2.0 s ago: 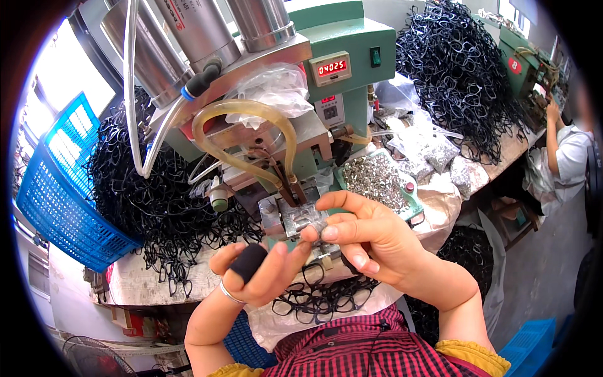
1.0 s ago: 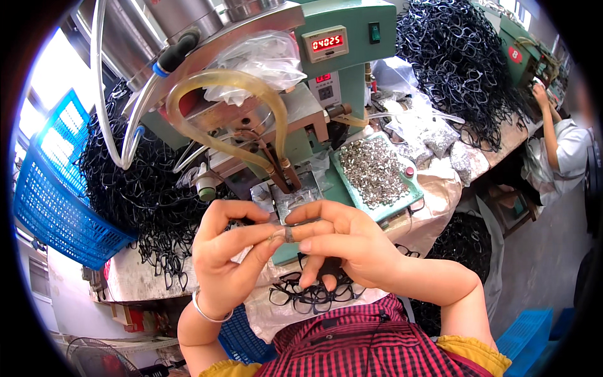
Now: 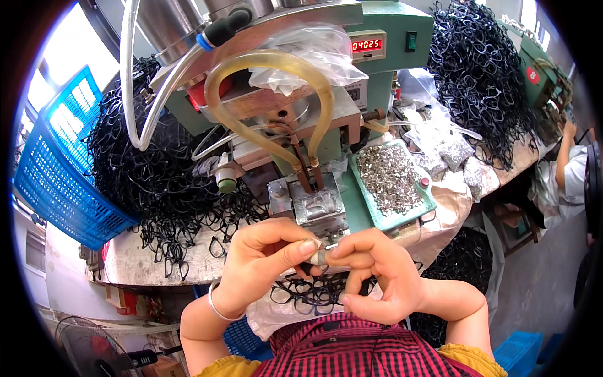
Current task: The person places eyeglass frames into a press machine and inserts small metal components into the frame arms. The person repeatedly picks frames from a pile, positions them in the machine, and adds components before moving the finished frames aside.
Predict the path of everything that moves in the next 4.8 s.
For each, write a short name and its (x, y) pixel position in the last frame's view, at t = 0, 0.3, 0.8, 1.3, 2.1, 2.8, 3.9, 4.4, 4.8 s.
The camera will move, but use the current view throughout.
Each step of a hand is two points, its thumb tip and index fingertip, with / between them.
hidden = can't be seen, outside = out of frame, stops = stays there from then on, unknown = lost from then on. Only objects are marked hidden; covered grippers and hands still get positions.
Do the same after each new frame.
black eyeglass frame: (219, 248) (219, 248) (219, 248) (219, 248) (219, 248) (209, 259) (329, 248) (323, 247) (323, 247)
left hand: (311, 245)/(317, 245) (312, 248)/(322, 250) (322, 251)/(317, 250) (332, 292)/(322, 271) (324, 263)/(341, 259) (202, 241)/(197, 239) (335, 253)/(338, 245) (217, 226)/(209, 221) (239, 222)/(236, 226)
right hand: (347, 297)/(337, 250) (346, 297)/(333, 275) (346, 286)/(342, 282) (352, 305)/(344, 304) (349, 303)/(327, 287) (395, 185)/(398, 184) (424, 177)/(422, 176) (392, 187)/(391, 181) (411, 210)/(412, 206)

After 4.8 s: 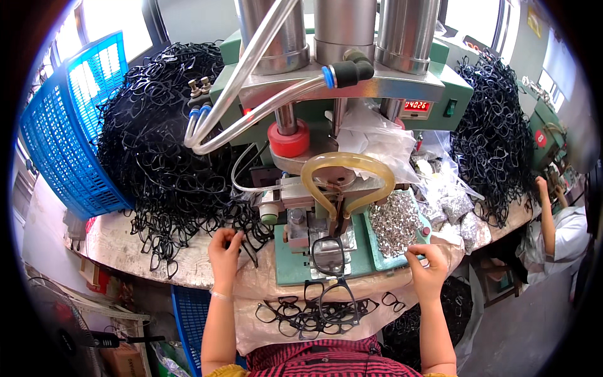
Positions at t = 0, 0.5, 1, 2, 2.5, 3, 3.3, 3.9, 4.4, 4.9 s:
black eyeglass frame: (244, 247) (236, 244) (240, 225) (333, 279) (333, 279) (333, 279) (333, 279) hidden hidden hidden
black eyeglass frame: hidden hidden hidden hidden (235, 248) (217, 247) (237, 263) (206, 285) (195, 253) (229, 264)
left hand: (240, 235)/(236, 238) (225, 240)/(230, 237) (242, 231)/(240, 227) (200, 236)/(198, 229) (235, 248)/(240, 234) (217, 235)/(213, 228) (190, 244)/(232, 244) (185, 283)/(226, 260) (181, 241)/(205, 239) (209, 247)/(238, 240)
right hand: (410, 255)/(412, 251) (342, 232)/(360, 210) (342, 245)/(358, 203) (403, 218)/(402, 214) (416, 254)/(417, 249) (343, 227)/(353, 211) (339, 231)/(356, 200) (379, 215)/(383, 205) (415, 225)/(410, 222) (332, 232)/(349, 203)

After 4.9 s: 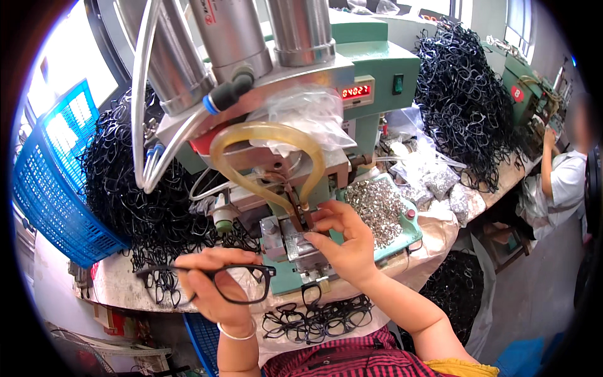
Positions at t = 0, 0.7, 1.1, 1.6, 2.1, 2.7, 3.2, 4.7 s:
black eyeglass frame: (207, 282) (313, 277) (317, 278) (317, 282) (317, 282) (317, 282) hidden hidden
black eyeglass frame: (248, 261) (248, 261) (248, 261) (248, 261) (239, 271) (231, 268) (220, 238) (315, 279)
left hand: (187, 269)/(213, 259) (321, 267)/(331, 280) (328, 266)/(336, 278) (213, 271)/(210, 271) (233, 259)/(228, 261) (217, 254)/(221, 254) (212, 251)/(212, 245) (218, 265)/(215, 262)
right hand: (311, 235)/(322, 203) (377, 223)/(381, 215) (365, 224)/(365, 219) (403, 209)/(400, 207) (399, 228)/(400, 222) (325, 228)/(329, 213) (311, 238)/(320, 205) (383, 207)/(383, 205)

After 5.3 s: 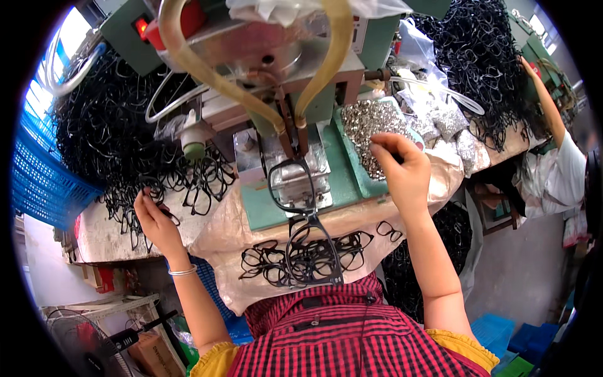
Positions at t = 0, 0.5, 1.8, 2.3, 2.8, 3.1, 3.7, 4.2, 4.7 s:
black eyeglass frame: (160, 207) (114, 182) (302, 219) (302, 219) (302, 219) (302, 219) hidden hidden hidden
black eyeglass frame: hidden hidden hidden (199, 182) (189, 202) (173, 237) (151, 240) (309, 303) (239, 247)
left hand: (151, 196)/(153, 187) (98, 162)/(128, 142) (193, 227)/(195, 222) (213, 192)/(208, 188) (181, 188)/(185, 183) (197, 231)/(195, 233) (190, 207)/(183, 230) (322, 290)/(317, 281) (258, 264)/(235, 249)
right hand: (374, 149)/(373, 141) (294, 155)/(307, 126) (408, 142)/(405, 136) (394, 153)/(393, 146) (318, 149)/(322, 128) (306, 151)/(323, 112) (370, 149)/(371, 136) (399, 130)/(397, 129) (350, 151)/(352, 137)

